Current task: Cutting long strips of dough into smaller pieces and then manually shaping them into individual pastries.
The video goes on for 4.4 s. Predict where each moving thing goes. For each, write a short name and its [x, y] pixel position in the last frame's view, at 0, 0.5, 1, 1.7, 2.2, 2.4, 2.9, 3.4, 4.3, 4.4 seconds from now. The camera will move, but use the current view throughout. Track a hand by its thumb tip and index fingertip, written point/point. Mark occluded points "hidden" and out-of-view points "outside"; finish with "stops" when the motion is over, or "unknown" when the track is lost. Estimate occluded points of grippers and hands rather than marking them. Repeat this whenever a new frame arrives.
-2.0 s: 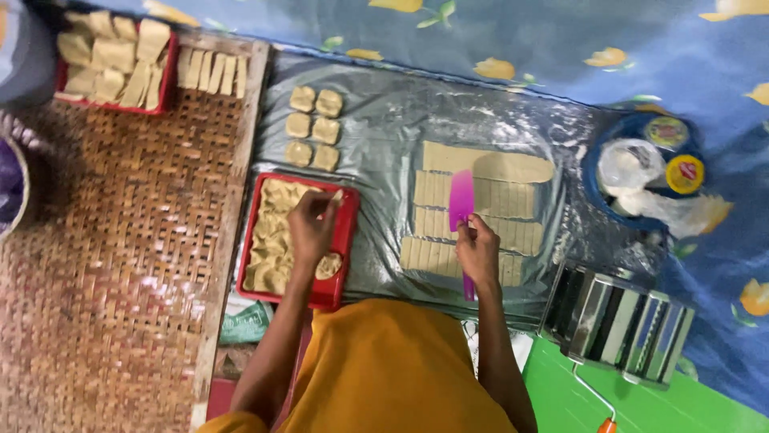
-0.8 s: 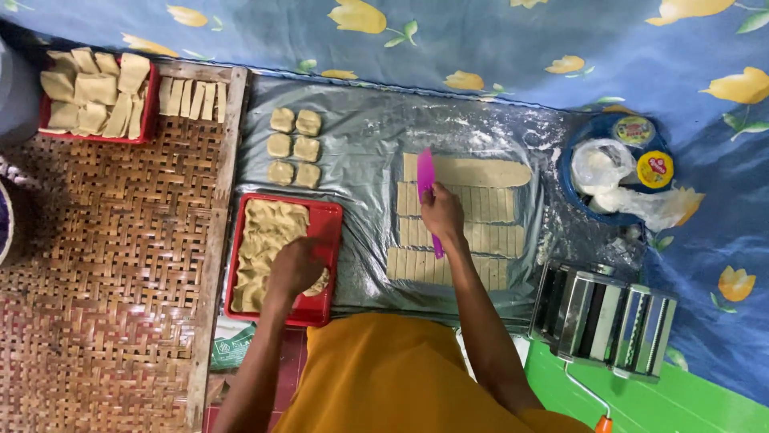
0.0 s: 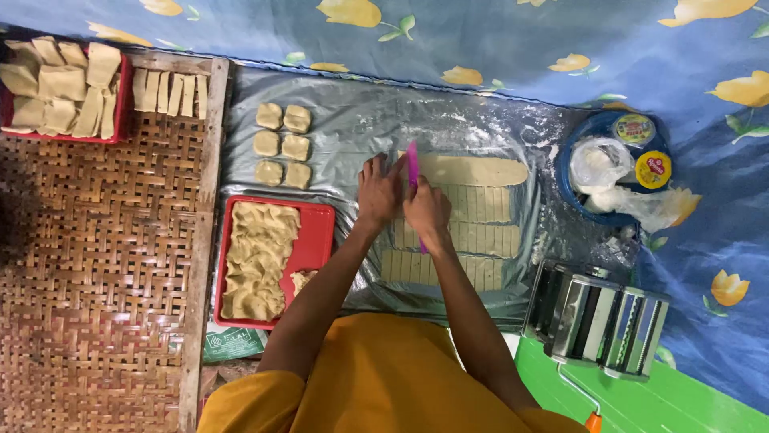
pink-purple plastic knife: [413, 177] [414, 178] [415, 190] [413, 174] [424, 192] [420, 200] [418, 202] [412, 185] [422, 177] [422, 177]
left hand: [395, 183]/[404, 160] [400, 179]/[408, 158] [400, 178]/[406, 159] [403, 181]/[404, 156] [397, 187]/[403, 160] [397, 187]/[398, 158] [397, 189]/[396, 158] [399, 189]/[401, 158] [410, 193]/[413, 162] [410, 193]/[413, 163]
right hand: [413, 187]/[415, 186] [413, 190]/[415, 196] [411, 205]/[416, 212] [405, 189]/[414, 195] [423, 203]/[425, 204] [419, 213]/[424, 210] [417, 215]/[422, 213] [406, 199]/[413, 199] [420, 188]/[425, 187] [418, 189]/[426, 186]

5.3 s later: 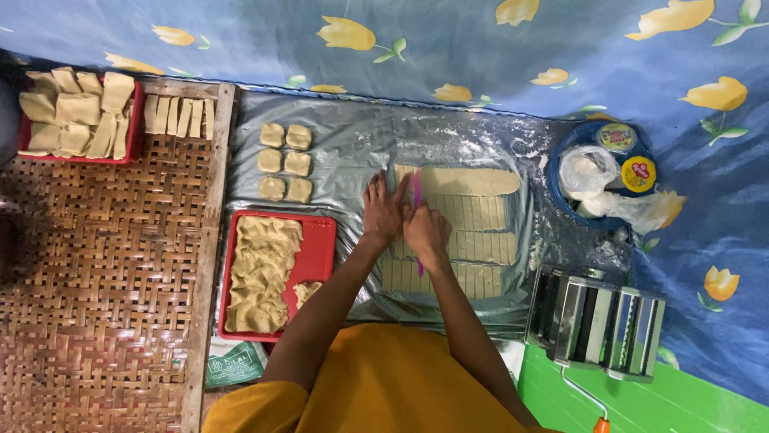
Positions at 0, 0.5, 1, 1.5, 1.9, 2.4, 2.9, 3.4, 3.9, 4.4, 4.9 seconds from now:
pink-purple plastic knife: [417, 198] [420, 210] [417, 185] [429, 191] [429, 192] [427, 190] [428, 199] [427, 206] [426, 187] [453, 205] [460, 206]
left hand: [408, 208]/[407, 176] [405, 207]/[403, 173] [406, 206]/[410, 174] [418, 207]/[415, 174] [416, 206]/[415, 174] [415, 207]/[414, 176] [418, 209]/[415, 176] [418, 209]/[414, 176] [416, 212]/[407, 172] [425, 208]/[405, 166] [428, 210]/[414, 167]
right hand: [410, 210]/[418, 220] [418, 221]/[420, 229] [410, 197]/[417, 197] [424, 202]/[429, 202] [427, 202]/[431, 199] [424, 200]/[428, 200] [423, 208]/[430, 213] [421, 216]/[428, 218] [423, 192]/[428, 196] [453, 210]/[454, 210] [459, 214]/[458, 215]

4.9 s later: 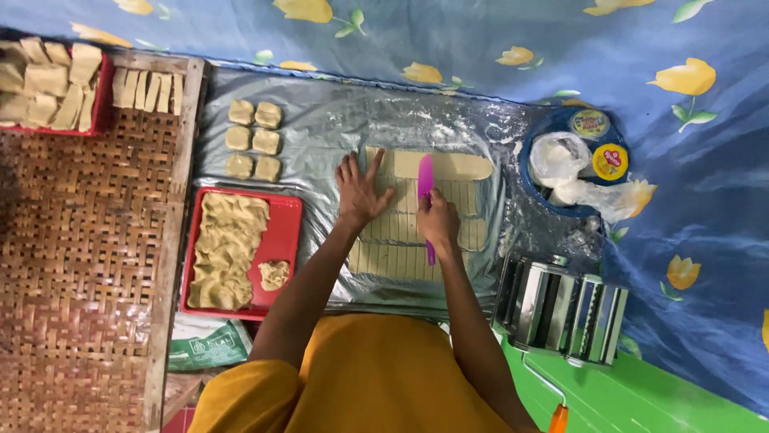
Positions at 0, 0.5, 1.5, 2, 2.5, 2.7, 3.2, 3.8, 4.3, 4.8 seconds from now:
pink-purple plastic knife: [425, 190] [414, 175] [409, 172] [409, 185] [410, 196] [411, 184] [413, 170] [421, 177] stops
left hand: [394, 193]/[381, 150] [401, 188]/[397, 161] [401, 187]/[402, 168] [398, 190]/[398, 170] [384, 196]/[389, 173] [387, 199]/[390, 176] [393, 189]/[400, 169] [407, 183]/[413, 165] stops
right hand: [423, 198]/[424, 199] [412, 186]/[415, 184] [401, 184]/[408, 187] [400, 203]/[409, 206] [404, 215]/[412, 217] [402, 207]/[411, 206] [409, 182]/[413, 184] [421, 185]/[425, 188] stops

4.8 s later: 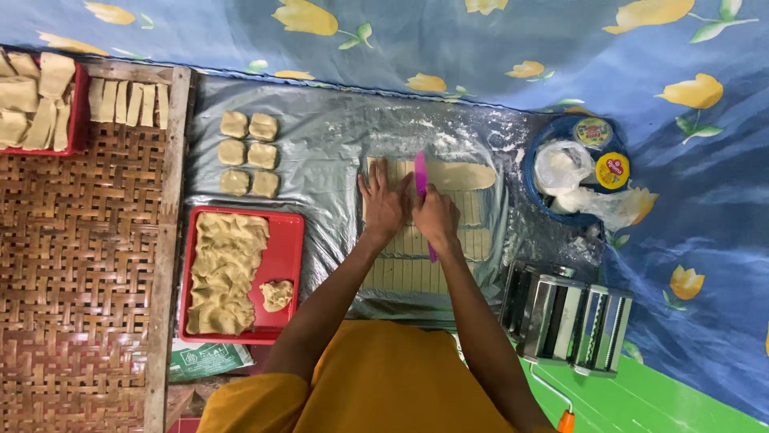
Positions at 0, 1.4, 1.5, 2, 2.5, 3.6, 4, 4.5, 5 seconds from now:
pink-purple plastic knife: [422, 184] [422, 196] [421, 199] [421, 201] [426, 185] [428, 186] [428, 187] [430, 201] [429, 190]
right hand: [420, 194]/[423, 196] [416, 203]/[424, 210] [415, 208]/[424, 211] [418, 215]/[424, 217] [424, 192]/[427, 196] [428, 195]/[431, 197] [424, 198]/[430, 199] [428, 215]/[432, 216] [427, 202]/[433, 205]

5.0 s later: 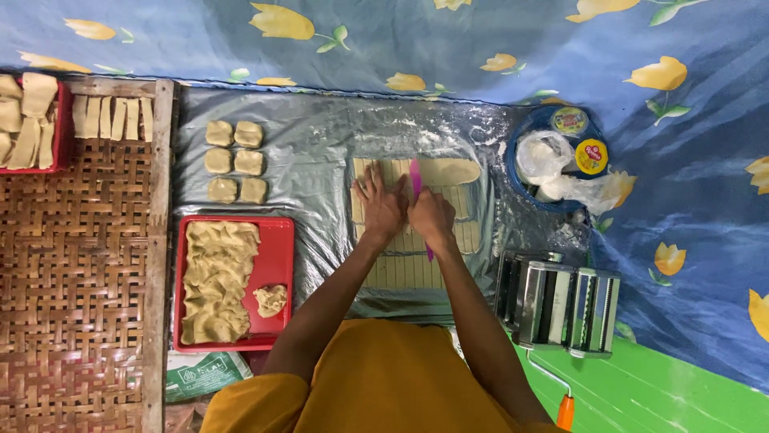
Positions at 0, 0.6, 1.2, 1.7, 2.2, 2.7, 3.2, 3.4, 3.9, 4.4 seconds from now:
pink-purple plastic knife: [417, 188] [427, 183] [426, 183] [426, 184] [428, 197] [430, 192] [440, 186] [442, 187] [436, 183] [434, 181]
left hand: [404, 198]/[405, 178] [419, 202]/[418, 175] [418, 204]/[416, 174] [418, 205]/[416, 175] [419, 205]/[416, 180] [418, 206]/[416, 182] [420, 208]/[420, 184] [422, 208]/[422, 182] stops
right hand: [415, 200]/[422, 203] [426, 191]/[432, 192] [424, 192]/[430, 194] [422, 195]/[428, 197] [422, 203]/[431, 214] [425, 199]/[430, 207] [438, 194]/[443, 196] [440, 196]/[445, 197] [435, 193]/[439, 192] [436, 190]/[438, 194]

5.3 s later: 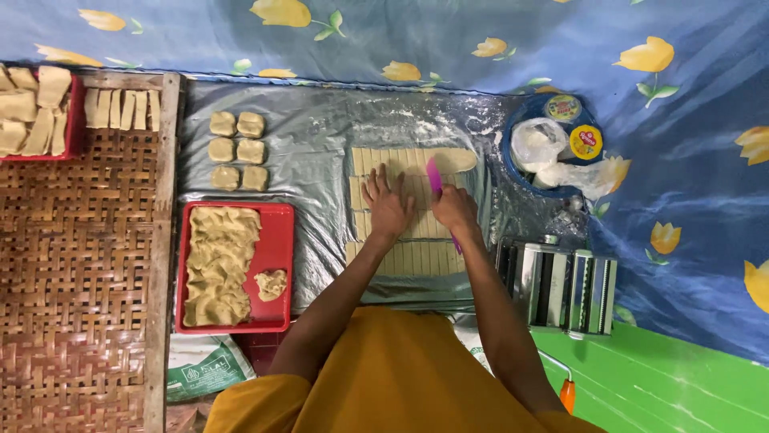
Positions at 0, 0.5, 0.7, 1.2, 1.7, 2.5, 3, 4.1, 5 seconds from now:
pink-purple plastic knife: [436, 185] [434, 187] [434, 181] [437, 166] [432, 192] [433, 180] [426, 193] [416, 186] [418, 168]
left hand: [412, 198]/[403, 175] [410, 208]/[399, 185] [410, 207]/[399, 183] [413, 209]/[401, 184] [416, 206]/[404, 182] [410, 205]/[397, 182] [408, 206]/[396, 184] [401, 210]/[387, 187] [406, 206]/[394, 186]
right hand: [433, 191]/[437, 199] [432, 194]/[435, 201] [432, 188]/[435, 194] [434, 174]/[438, 178] [430, 200]/[434, 204] [432, 189]/[433, 197] [425, 202]/[428, 207] [419, 194]/[420, 199] [415, 178]/[419, 184]

